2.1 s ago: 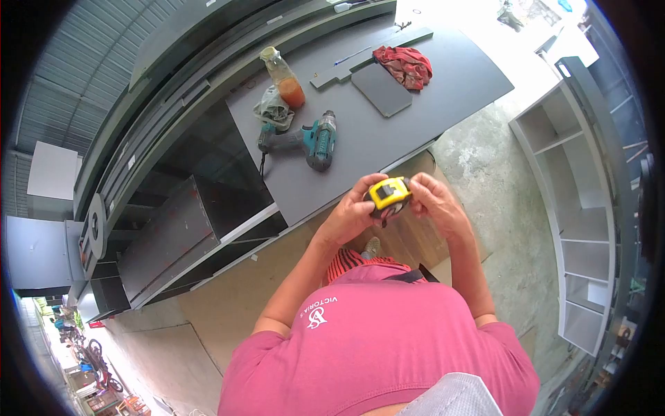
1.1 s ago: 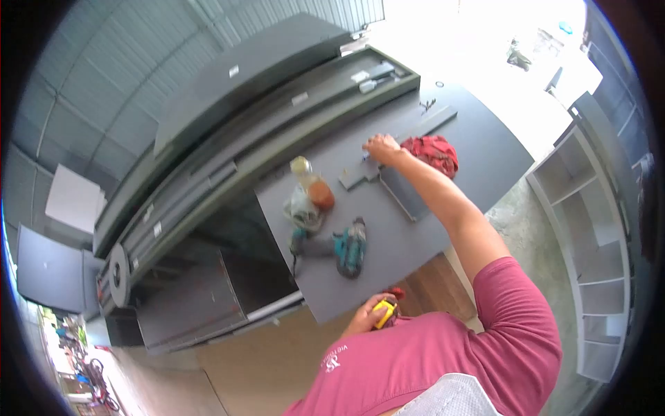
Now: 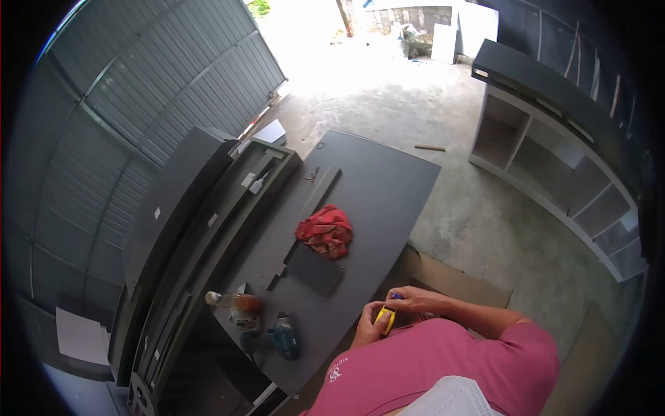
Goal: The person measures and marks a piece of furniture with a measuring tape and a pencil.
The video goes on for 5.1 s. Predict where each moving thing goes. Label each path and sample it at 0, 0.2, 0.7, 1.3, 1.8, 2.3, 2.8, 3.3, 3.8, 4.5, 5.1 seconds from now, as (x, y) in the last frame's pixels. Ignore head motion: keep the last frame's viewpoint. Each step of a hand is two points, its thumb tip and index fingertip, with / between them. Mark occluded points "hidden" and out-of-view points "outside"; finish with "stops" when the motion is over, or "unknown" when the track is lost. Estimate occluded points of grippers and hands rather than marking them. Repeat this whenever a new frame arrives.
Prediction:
yellow and black tape measure: (386, 320) (428, 308) (494, 269) (502, 200) (490, 159) (479, 146) (466, 155) (453, 167) (440, 155) (439, 153) (445, 166)
pen with blue cap: (398, 297) (451, 284) (544, 225) (526, 165) (502, 122) (469, 80) (420, 87) (371, 108) (346, 115) (342, 118) (343, 121)
left hand: (386, 312)/(382, 305) (433, 304)/(426, 293) (493, 268)/(493, 260) (504, 190)/(506, 194) (489, 147)/(489, 152) (471, 149)/(468, 154) (457, 158)/(456, 162) (449, 164)/(449, 168) (436, 153)/(437, 157) (436, 153)/(437, 156) (441, 157)/(441, 160)
right hand: (387, 303)/(390, 307) (432, 294)/(436, 299) (519, 238)/(515, 247) (514, 174)/(513, 179) (490, 130)/(491, 136) (452, 81)/(456, 83) (403, 91)/(408, 92) (350, 114)/(354, 117) (327, 124)/(330, 127) (326, 128)/(331, 133) (328, 131)/(334, 134)

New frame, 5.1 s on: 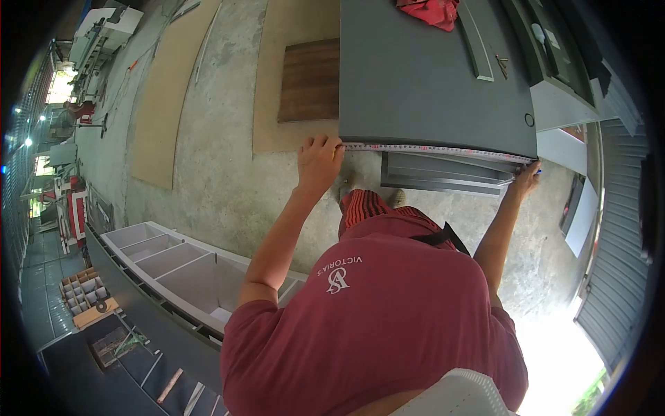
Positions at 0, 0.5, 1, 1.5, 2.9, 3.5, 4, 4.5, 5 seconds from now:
yellow and black tape measure: (334, 151) (329, 142) (331, 141) (335, 139) (340, 164) (357, 206) (361, 226) (354, 239) (309, 233)
pen with blue cap: (528, 177) (525, 176) (527, 176) (527, 182) (521, 188) (558, 194) (571, 181) (554, 115) (377, 86)
left hand: (340, 149)/(337, 144) (336, 142)/(333, 138) (337, 142)/(334, 139) (337, 141)/(335, 135) (339, 167)/(336, 166) (363, 201)/(362, 199) (369, 219)/(369, 210) (367, 230)/(367, 223) (330, 225)/(332, 217)
right hand: (537, 160)/(528, 165) (537, 161)/(533, 168) (538, 161)/(528, 161) (544, 168)/(531, 163) (537, 163)/(530, 173) (582, 173)/(576, 173) (595, 161)/(589, 152) (569, 77)/(567, 88) (350, 71)/(359, 74)

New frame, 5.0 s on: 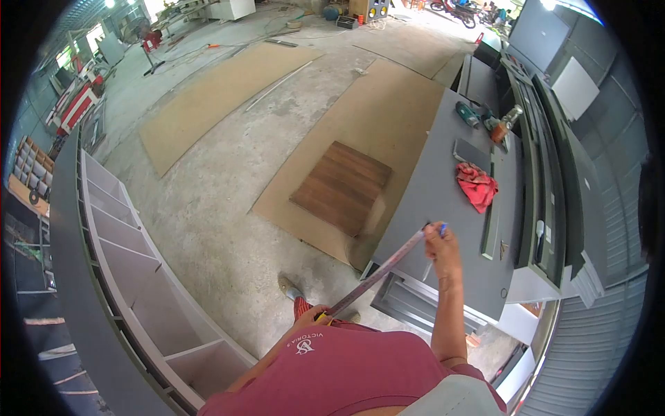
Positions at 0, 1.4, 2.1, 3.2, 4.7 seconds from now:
yellow and black tape measure: (322, 317) (218, 231) (241, 197) (244, 150) (314, 124)
pen with blue cap: (437, 245) (227, 210) (246, 182) hidden (330, 121)
left hand: (331, 318)/(330, 312) (221, 225)/(227, 221) (245, 194)/(245, 185) (239, 136)/(233, 144) (322, 116)/(325, 118)
right hand: (428, 228)/(430, 231) (217, 212)/(224, 213) (241, 181)/(243, 185) (246, 142)/(246, 149) (324, 118)/(325, 122)

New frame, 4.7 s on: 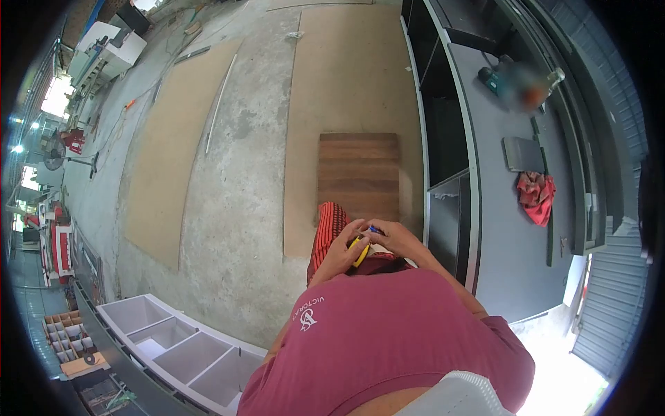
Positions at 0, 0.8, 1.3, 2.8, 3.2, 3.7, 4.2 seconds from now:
yellow and black tape measure: (359, 251) (314, 66) (332, 13) outside outside outside outside
pen with blue cap: (375, 231) (328, 59) (364, 4) (447, 22) (448, 27) (445, 27) (425, 46)
left hand: (366, 239)/(361, 222) (322, 54)/(325, 55) (340, 13)/(342, 16) outside outside outside outside
right hand: (368, 235)/(367, 229) (319, 59)/(322, 64) outside/(352, 4) (446, 20)/(448, 24) (448, 23)/(447, 28) (448, 24)/(447, 29) (445, 50)/(442, 55)

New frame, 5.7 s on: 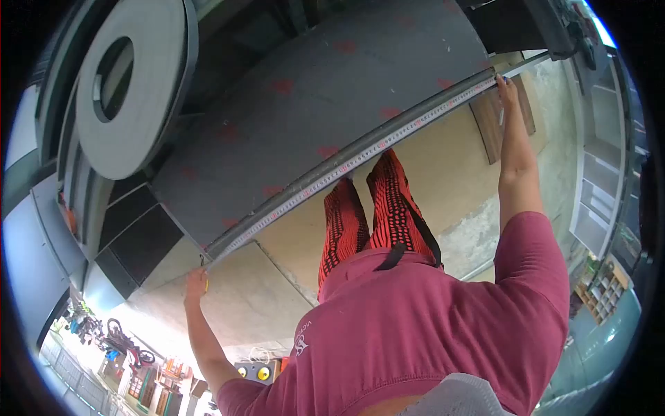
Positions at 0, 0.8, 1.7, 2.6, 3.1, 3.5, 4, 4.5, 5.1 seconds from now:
yellow and black tape measure: (204, 281) (215, 350) (555, 181) (500, 256) (533, 263) (524, 201) (566, 184) (585, 175) (593, 192)
pen with blue cap: (504, 104) (535, 117) (605, 177) (528, 248) (544, 261) (564, 279) (587, 261) hidden hidden
left hand: (205, 273)/(203, 271) (199, 298)/(195, 290) (544, 163)/(535, 146) (508, 244)/(505, 230) (532, 271)/(537, 243) (535, 203)/(529, 195) (527, 159)/(520, 151) (590, 180)/(585, 173) (593, 191)/(591, 187)
right hand: (496, 74)/(496, 79) (542, 93)/(536, 95) (608, 175)/(602, 164) (529, 254)/(522, 241) (545, 269)/(540, 254) (566, 279)/(563, 274) (588, 260)/(586, 257) (569, 245)/(564, 246) (572, 247)/(569, 248)

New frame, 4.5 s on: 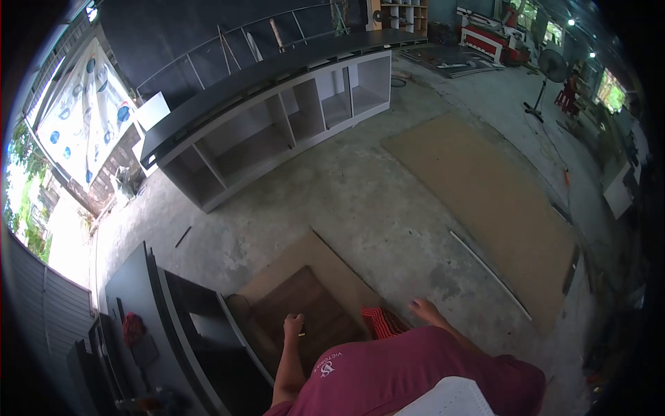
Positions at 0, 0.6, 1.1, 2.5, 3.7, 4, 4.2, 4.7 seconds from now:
yellow and black tape measure: (300, 331) (318, 220) (328, 161) (380, 53) (415, 41) (418, 36) stops
pen with blue cap: hidden hidden hidden (385, 48) (419, 38) (422, 35) stops
left hand: (301, 315)/(298, 317) (318, 222)/(315, 224) (335, 155)/(334, 157) (381, 52)/(381, 55) (417, 42)/(417, 43) (419, 36)/(420, 38) stops
right hand: (409, 305)/(414, 305) (412, 199)/(416, 202) (414, 170)/(417, 173) (383, 47)/(383, 49) (417, 37)/(418, 40) (419, 34)/(420, 36) stops

